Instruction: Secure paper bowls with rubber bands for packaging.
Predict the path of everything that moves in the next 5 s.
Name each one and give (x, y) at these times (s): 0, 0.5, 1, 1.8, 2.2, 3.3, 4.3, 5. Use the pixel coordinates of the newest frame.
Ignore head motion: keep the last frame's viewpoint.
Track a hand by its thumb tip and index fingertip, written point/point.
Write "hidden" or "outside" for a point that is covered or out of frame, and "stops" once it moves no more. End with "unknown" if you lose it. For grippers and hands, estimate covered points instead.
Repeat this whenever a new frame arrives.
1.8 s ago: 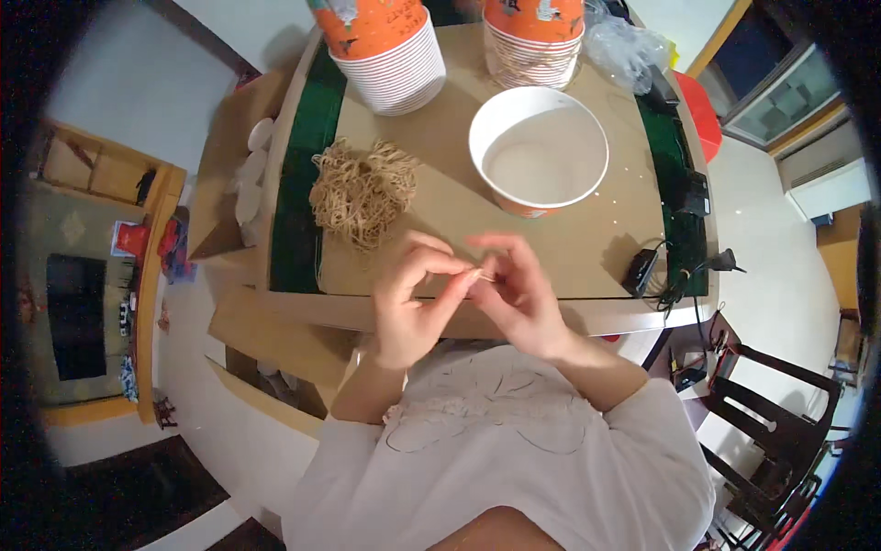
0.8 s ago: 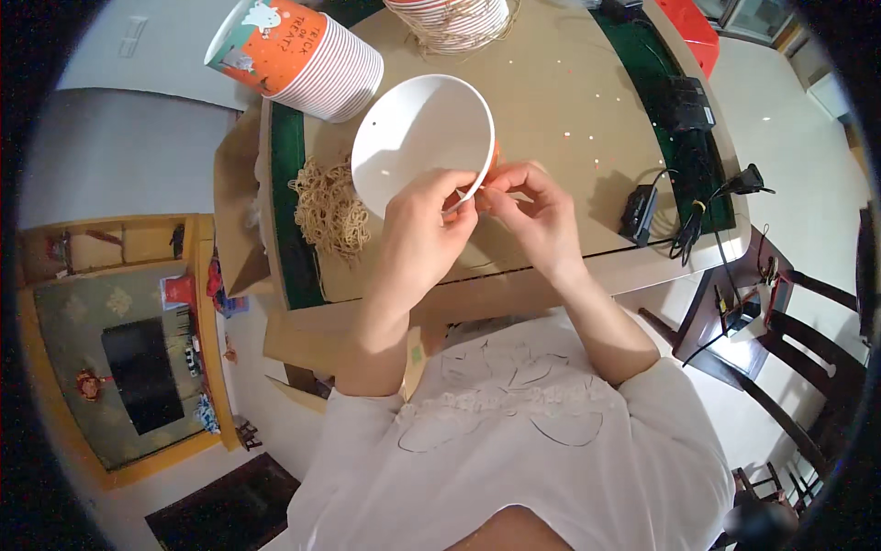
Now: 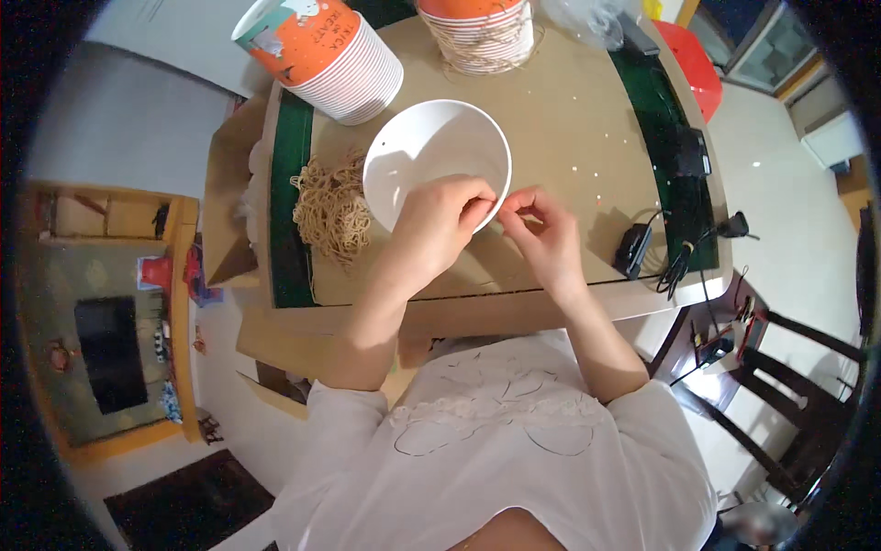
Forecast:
white paper bowl with orange outside: (436, 165) (418, 194) (433, 189) (419, 170) (430, 179) (414, 189) (410, 190) (424, 199)
piece of tan twine: (491, 262) (483, 262) (475, 263) (491, 203) (482, 219) (457, 260) (482, 195) (485, 186)
left hand: (483, 198)/(486, 192) (495, 179)/(500, 192) (487, 188)/(488, 185) (471, 215)/(475, 206) (481, 199)/(479, 192) (487, 201)/(488, 200) (466, 190)/(467, 190) (468, 191)/(467, 193)
right hand: (502, 212)/(506, 208) (466, 263)/(451, 258) (500, 192)/(500, 178) (493, 171)/(493, 170) (493, 164)/(491, 161) (506, 200)/(499, 188) (484, 202)/(487, 194) (491, 192)/(492, 190)

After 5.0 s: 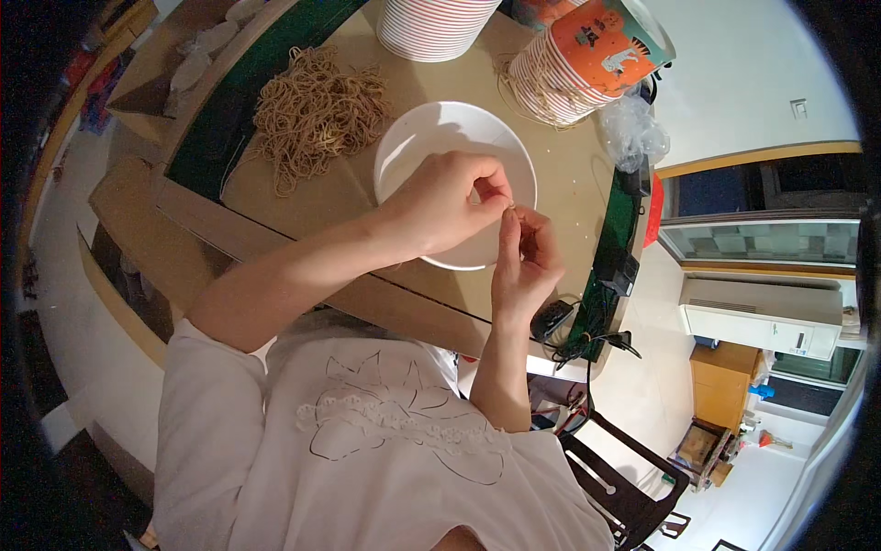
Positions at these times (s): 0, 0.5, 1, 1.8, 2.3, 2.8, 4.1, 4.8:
white paper bowl with orange outside: (456, 179) (453, 185) (453, 184) (450, 177) (471, 188) (472, 203) (449, 276) (528, 211)
piece of tan twine: (511, 208) (513, 210) (511, 203) (538, 236) (513, 191) (514, 197) (463, 161) (429, 222)
left hand: (500, 203)/(495, 203) (506, 206)/(505, 199) (509, 192)/(500, 189) (555, 226)/(547, 227) (503, 115)/(503, 112) (465, 135)/(459, 132) (435, 130)/(432, 128) (406, 252)/(435, 265)
right hand: (507, 215)/(508, 213) (508, 216)/(507, 213) (511, 217)/(516, 211) (520, 240)/(526, 238) (523, 253)/(517, 237) (526, 231)/(535, 227) (507, 215)/(512, 172) (425, 314)/(425, 286)

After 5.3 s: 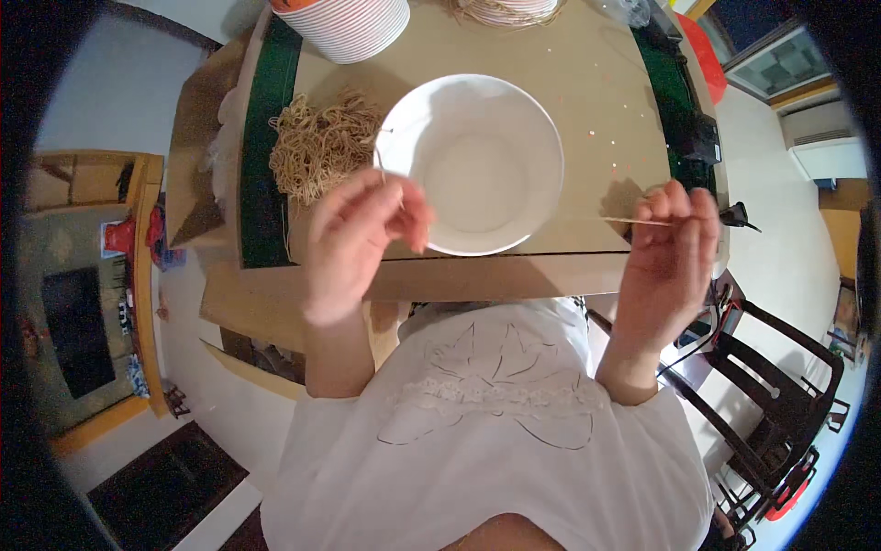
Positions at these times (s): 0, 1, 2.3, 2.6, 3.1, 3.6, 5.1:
white paper bowl with orange outside: (468, 165) (446, 173) (457, 155) (450, 152) (449, 154) (454, 156) (436, 145)
piece of tan twine: (509, 209) (405, 214) (403, 151) (492, 255) (508, 230) (401, 177) (380, 165)
left hand: (370, 187)/(403, 190) (484, 298)/(480, 297) (500, 206)/(507, 194) (497, 191)/(493, 187) (438, 201)/(437, 174) (517, 195)/(510, 156) (509, 173)/(510, 172)
right hand: (698, 232)/(693, 186) (496, 308)/(501, 272) (509, 215)/(514, 213) (524, 227)/(531, 206) (524, 174)/(524, 165) (531, 173)/(530, 167) (528, 187)/(520, 163)

